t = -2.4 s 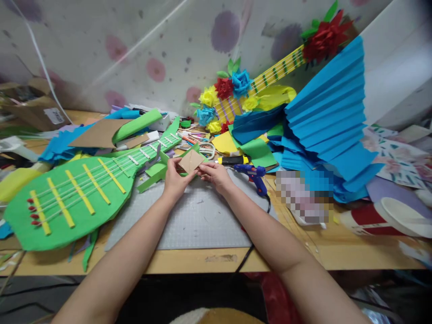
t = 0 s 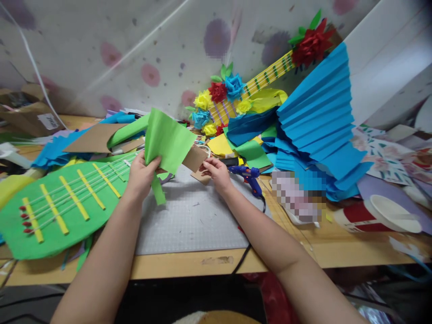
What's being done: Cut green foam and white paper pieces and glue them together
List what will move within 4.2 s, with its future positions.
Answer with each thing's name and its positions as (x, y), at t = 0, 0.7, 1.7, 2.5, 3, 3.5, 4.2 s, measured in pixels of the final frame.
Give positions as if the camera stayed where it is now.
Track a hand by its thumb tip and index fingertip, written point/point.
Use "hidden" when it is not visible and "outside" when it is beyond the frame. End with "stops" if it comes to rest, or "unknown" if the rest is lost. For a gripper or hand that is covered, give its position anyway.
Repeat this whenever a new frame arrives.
green paper piece with a long tail: (167, 143) (199, 158) (198, 158) (208, 163) (208, 163) (207, 163) (203, 161)
left hand: (165, 158)/(158, 152) (201, 173)/(187, 166) (199, 174)/(183, 162) (205, 177)/(206, 171) (203, 177)/(204, 175) (201, 178)/(203, 179) (199, 176)/(199, 177)
right hand: (202, 163)/(203, 164) (212, 172)/(214, 173) (208, 175)/(210, 176) (209, 175)/(210, 176) (208, 176)/(208, 178) (207, 177)/(207, 178) (211, 173)/(211, 175)

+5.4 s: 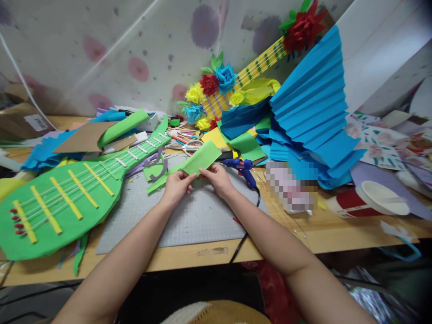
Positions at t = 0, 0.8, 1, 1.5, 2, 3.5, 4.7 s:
green paper piece with a long tail: (199, 160) (198, 162) (198, 162) (200, 157) (201, 159) (191, 164) (193, 167)
left hand: (201, 174)/(192, 181) (190, 167)/(184, 179) (188, 166)/(183, 179) (197, 171)/(194, 158) (200, 173)/(192, 155) (195, 172)/(180, 164) (191, 170)/(186, 167)

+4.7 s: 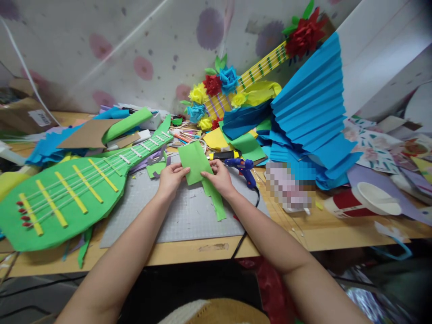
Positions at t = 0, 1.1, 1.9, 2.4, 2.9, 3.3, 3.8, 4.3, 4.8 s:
small brown cardboard square: hidden hidden hidden (187, 168) (186, 167) (186, 166) (191, 168) (193, 171) (194, 175)
green paper piece with a long tail: (196, 166) (197, 163) (193, 164) (197, 165) (198, 167) (200, 168) (201, 171) (205, 180) (206, 179)
blue hot glue gun: (242, 167) (242, 167) (242, 167) (242, 167) (236, 165) (230, 163) (221, 172) (221, 169) (224, 164)
left hand: (195, 168)/(189, 165) (201, 176)/(194, 169) (196, 165)/(187, 158) (189, 164)/(190, 160) (185, 164)/(189, 159) (183, 160)/(191, 160) (189, 164)/(196, 165) (192, 167)/(198, 169) (195, 170)/(200, 172)
right hand: (201, 172)/(208, 166) (200, 173)/(209, 165) (194, 177)/(197, 167) (233, 150)/(240, 137) unknown

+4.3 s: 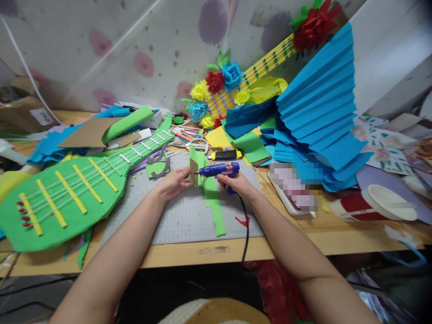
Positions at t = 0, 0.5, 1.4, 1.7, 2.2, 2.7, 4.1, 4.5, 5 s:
small brown cardboard square: (194, 171) (195, 176) (192, 174) (190, 171) (188, 167) (190, 169) (194, 175) (189, 170) (182, 161)
green paper piece with a long tail: (206, 180) (207, 179) (206, 176) (202, 174) (199, 166) (200, 166) (206, 178) (200, 169) (191, 160)
blue hot glue gun: (223, 170) (226, 165) (226, 166) (224, 170) (222, 174) (220, 175) (225, 167) (223, 175) (245, 159)
left hand: (193, 167)/(199, 169) (195, 170)/(201, 172) (191, 168)/(197, 171) (189, 167)/(195, 168) (187, 165)/(192, 165) (190, 166)/(194, 165) (194, 171)/(200, 172) (187, 166)/(194, 166) (182, 160)/(183, 154)
right hand: (216, 176)/(221, 180) (218, 169)/(223, 176) (217, 171)/(226, 178) (216, 175)/(216, 173) (214, 181)/(218, 181) (212, 182)/(214, 180) (216, 173)/(220, 175) (215, 182)/(214, 177) (234, 164)/(237, 167)

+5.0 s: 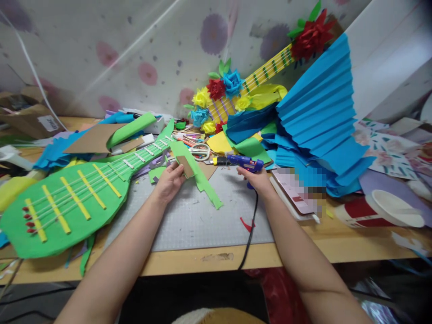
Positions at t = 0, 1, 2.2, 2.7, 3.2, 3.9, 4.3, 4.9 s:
green paper piece with a long tail: (194, 166) (186, 160) (198, 161) (196, 160) (193, 163) stops
left hand: (185, 165)/(186, 159) (176, 165)/(183, 158) (189, 171)/(184, 158) (188, 171)/(180, 159) (192, 171)/(179, 160) (194, 172)/(178, 159) (195, 173)/(188, 166) (194, 174)/(191, 172)
right hand: (236, 169)/(239, 172) (192, 153)/(188, 156) (193, 165)/(193, 158) (195, 167)/(193, 162) (193, 168)/(191, 165) (192, 170)/(188, 170) (195, 170)/(193, 169) (193, 171)/(194, 167)

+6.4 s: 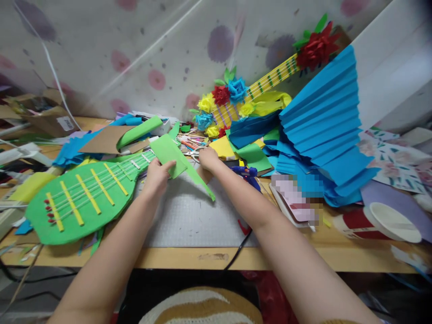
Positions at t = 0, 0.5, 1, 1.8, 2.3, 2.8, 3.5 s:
green paper piece with a long tail: (171, 156) (179, 159) (171, 147) (182, 163) stops
white-handled scissors: (195, 154) (211, 162) (221, 159) (214, 172) stops
left hand: (177, 161)/(173, 156) (183, 163)/(177, 158) (179, 147)/(173, 143) (187, 160)/(184, 158) stops
right hand: (201, 156)/(202, 155) (211, 165)/(218, 165) (209, 171)/(214, 167) (212, 179)/(213, 186) (213, 179)/(214, 187) (212, 179)/(214, 188) (209, 183)/(216, 186)

